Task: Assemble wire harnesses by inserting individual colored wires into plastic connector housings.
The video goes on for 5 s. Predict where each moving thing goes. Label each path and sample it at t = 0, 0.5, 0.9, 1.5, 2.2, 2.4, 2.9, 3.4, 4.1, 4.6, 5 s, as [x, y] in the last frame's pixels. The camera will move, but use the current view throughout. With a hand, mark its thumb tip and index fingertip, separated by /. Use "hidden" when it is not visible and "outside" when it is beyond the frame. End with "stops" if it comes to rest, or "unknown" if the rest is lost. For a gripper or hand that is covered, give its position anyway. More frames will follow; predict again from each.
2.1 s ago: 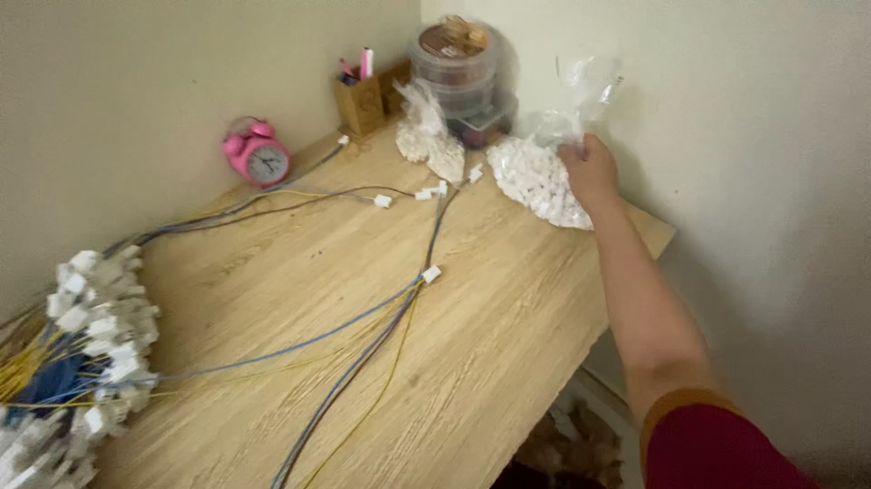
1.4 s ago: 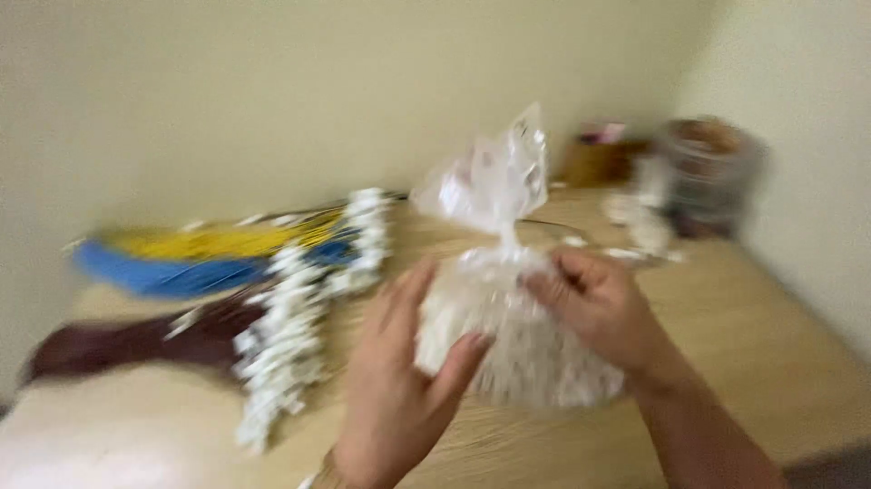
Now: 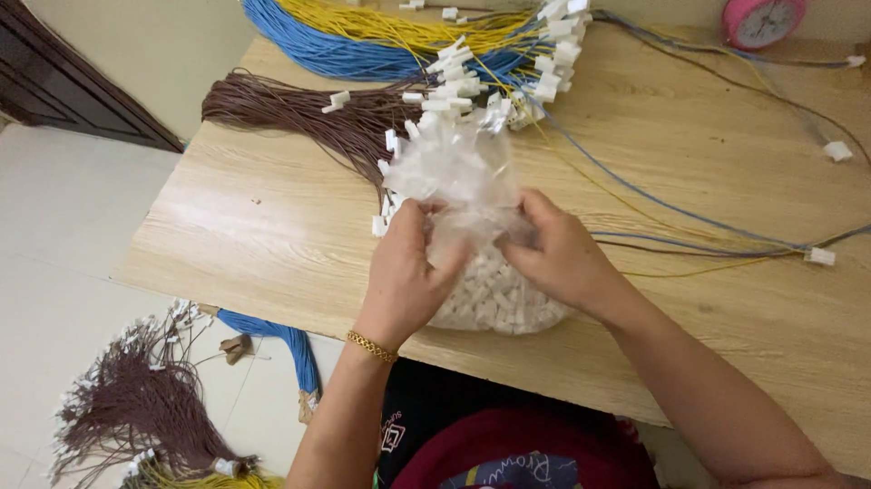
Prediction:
clear plastic bag of white connectors: [483, 265] [458, 257] [444, 268] [445, 260] [465, 266] [480, 267] [463, 257] [483, 275] [480, 266] [459, 251] [434, 256]
left hand: [458, 234]/[439, 211] [419, 242]/[413, 195] [418, 245]/[431, 244] [435, 311]/[405, 290] [417, 309]/[414, 283] [389, 303]/[379, 303] [408, 313]/[390, 298] [532, 410]/[529, 370] [492, 365]/[403, 304] [471, 316]/[381, 252] [426, 308]/[356, 234]
right hand: [496, 249]/[502, 203] [482, 282]/[464, 251] [459, 277]/[466, 265] [459, 305]/[480, 286] [511, 295]/[513, 275] [539, 292]/[543, 276] [508, 299]/[509, 271] [640, 372]/[645, 349] [535, 357]/[579, 267] [492, 252]/[493, 209] [461, 260]/[449, 234]

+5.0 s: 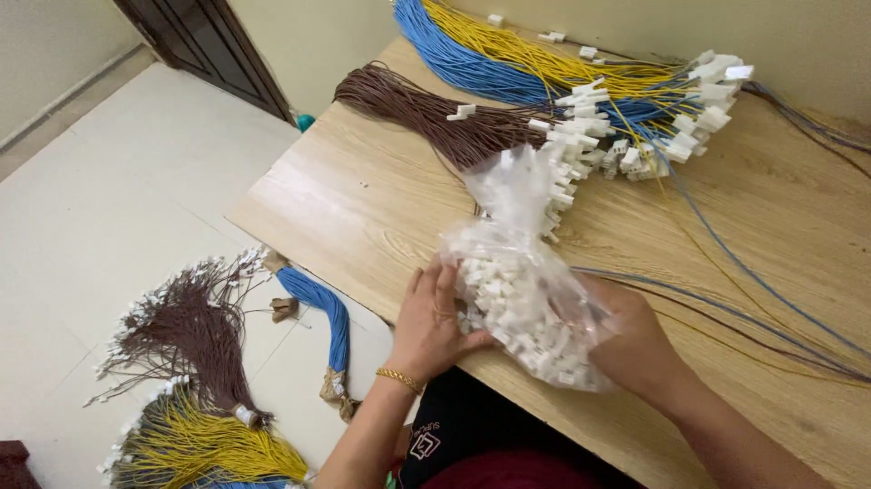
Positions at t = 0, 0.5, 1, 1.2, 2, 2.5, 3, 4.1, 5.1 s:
clear plastic bag of white connectors: [520, 292] [455, 207] [431, 141] [430, 143] [445, 181] [445, 181] [445, 181] [431, 147] [474, 135]
pile of loose white connectors: hidden hidden [393, 234] [393, 234] [393, 234] [393, 234] [403, 217] hidden [431, 231]
left hand: [498, 342]/[452, 253] [433, 258]/[390, 186] [412, 205]/[380, 152] [354, 183]/[349, 163] [525, 279]/[525, 251] [408, 283]/[338, 216] [435, 242]/[368, 165] [442, 236]/[376, 157] [438, 223]/[392, 162]
right hand: [558, 308]/[548, 277] [466, 182]/[472, 184] [466, 90]/[453, 78] [456, 94]/[448, 86] [531, 244]/[510, 237] [769, 218]/[749, 202] [567, 166]/[567, 150] [471, 75]/[476, 81] [546, 84]/[547, 87]

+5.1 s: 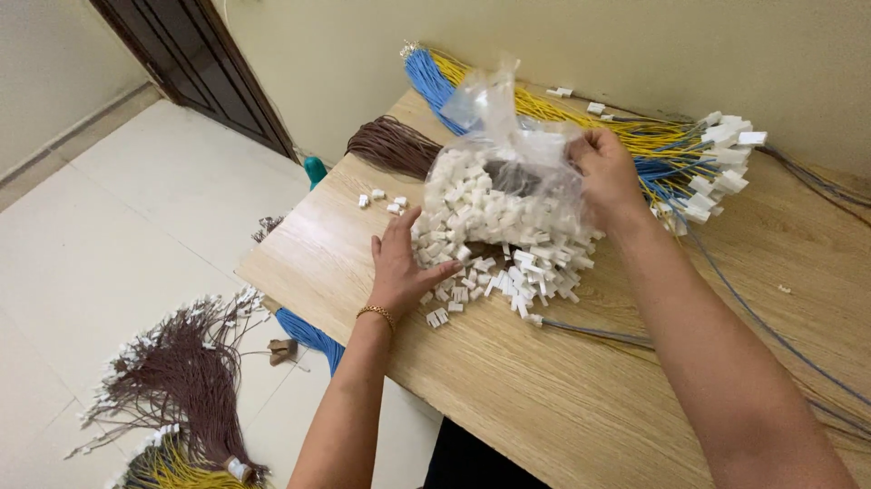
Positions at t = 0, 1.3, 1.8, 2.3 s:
clear plastic bag of white connectors: [501, 187] [514, 161] [505, 159] [539, 157]
pile of loose white connectors: [456, 278] [451, 258] stops
left hand: [461, 269]/[417, 209] [455, 172]/[439, 175] [449, 158]/[447, 175] [461, 110]/[467, 129]
right hand: [570, 141]/[570, 143] [526, 179]/[532, 180] [528, 169]/[538, 175] [586, 140]/[594, 148]

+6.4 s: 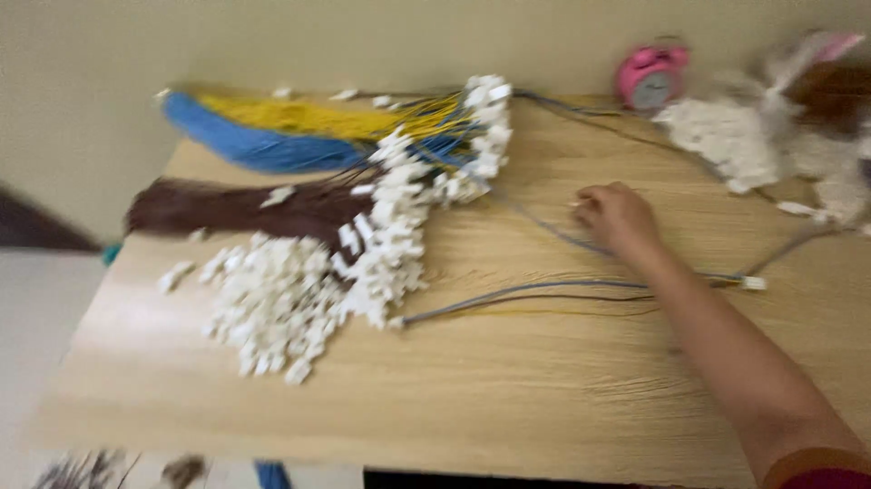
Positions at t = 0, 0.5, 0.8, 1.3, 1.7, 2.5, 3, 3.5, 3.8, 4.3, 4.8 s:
blue, yellow and brown wire harness: [619, 289] [619, 289] [619, 289] [619, 289] [660, 297] [698, 313] [722, 327] [729, 322] [708, 333] [693, 333] [681, 328]
blue and yellow wire pair with connector: [551, 231] [551, 231] [551, 231] [551, 231] [551, 231] [551, 231] [551, 231] [556, 265] [578, 168] [532, 13] outside
small white connector housing: hidden [390, 374] [401, 352] [348, 368] [351, 376] hidden hidden hidden hidden hidden hidden
left hand: [370, 482]/[365, 473] [388, 385]/[387, 364] [388, 359]/[393, 335] [340, 375]/[340, 355] [338, 386]/[338, 364] [471, 328]/[471, 296] [487, 336]/[481, 325] [487, 347]/[481, 334] [487, 352]/[481, 340] [486, 365]/[480, 350] [492, 368]/[484, 353]
right hand: [576, 208]/[581, 195] [515, 258]/[511, 247] [429, 375]/[406, 335] [448, 315]/[445, 298] [467, 322]/[472, 311] [737, 305]/[736, 294] [822, 289]/[804, 264] [573, 277]/[581, 273] [629, 180]/[634, 174] outside outside

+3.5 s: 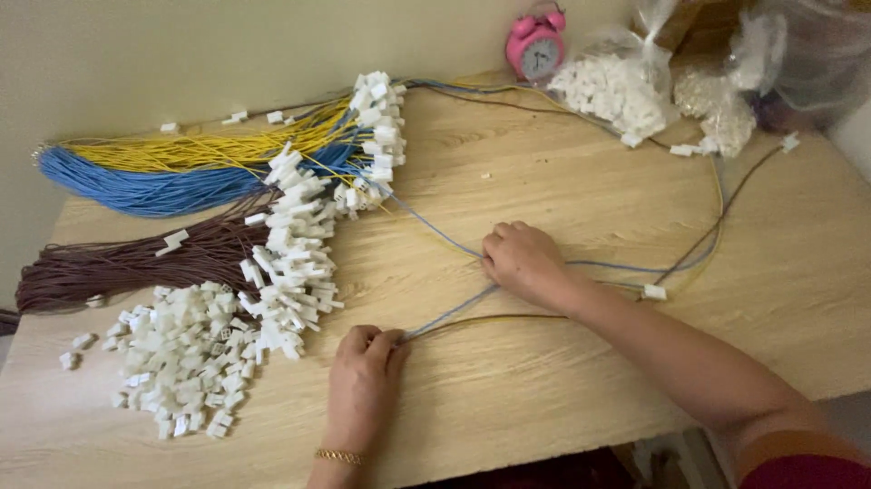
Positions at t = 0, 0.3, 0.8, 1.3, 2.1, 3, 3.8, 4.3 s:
blue, yellow and brown wire harness: [612, 278] [593, 292] [585, 289] [570, 286] [606, 295] [587, 260] [645, 212] [645, 212]
blue and yellow wire pair with connector: [470, 251] [462, 153] [364, 9] outside [459, 94] [523, 143] [523, 143] [495, 140]
left hand: [403, 348]/[395, 337] [404, 352]/[396, 342] [411, 364]/[403, 351] [416, 366]/[406, 353] [408, 353]/[403, 344] [369, 346]/[361, 336] [422, 252]/[412, 225] [394, 273]/[410, 263]
right hand: [482, 261]/[491, 255] [511, 158]/[517, 151] outside outside [567, 97]/[556, 98] [767, 233]/[765, 227] [714, 160]/[703, 136] [465, 147]/[467, 140]

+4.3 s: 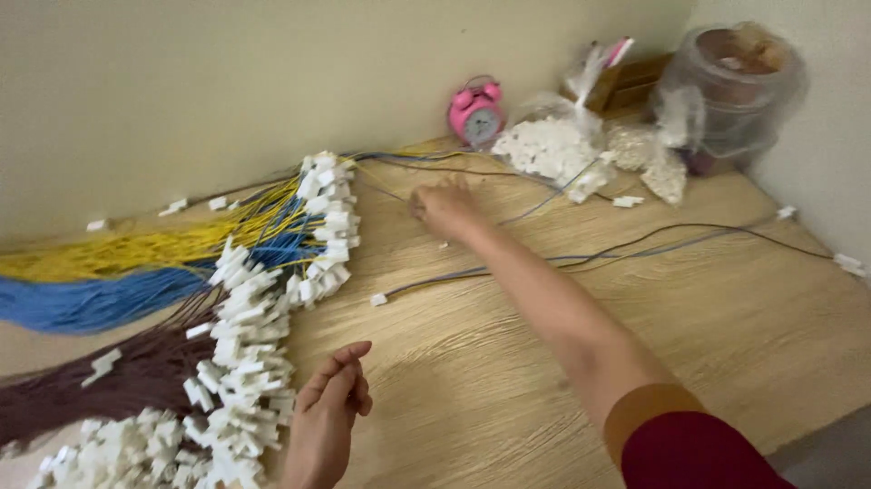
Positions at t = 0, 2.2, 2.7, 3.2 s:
blue and yellow wire pair with connector: [442, 215] outside [356, 471] [419, 480]
right hand: [415, 215]/[417, 208] [586, 308]/[561, 301] [615, 269]/[602, 264] [530, 297]/[533, 295]

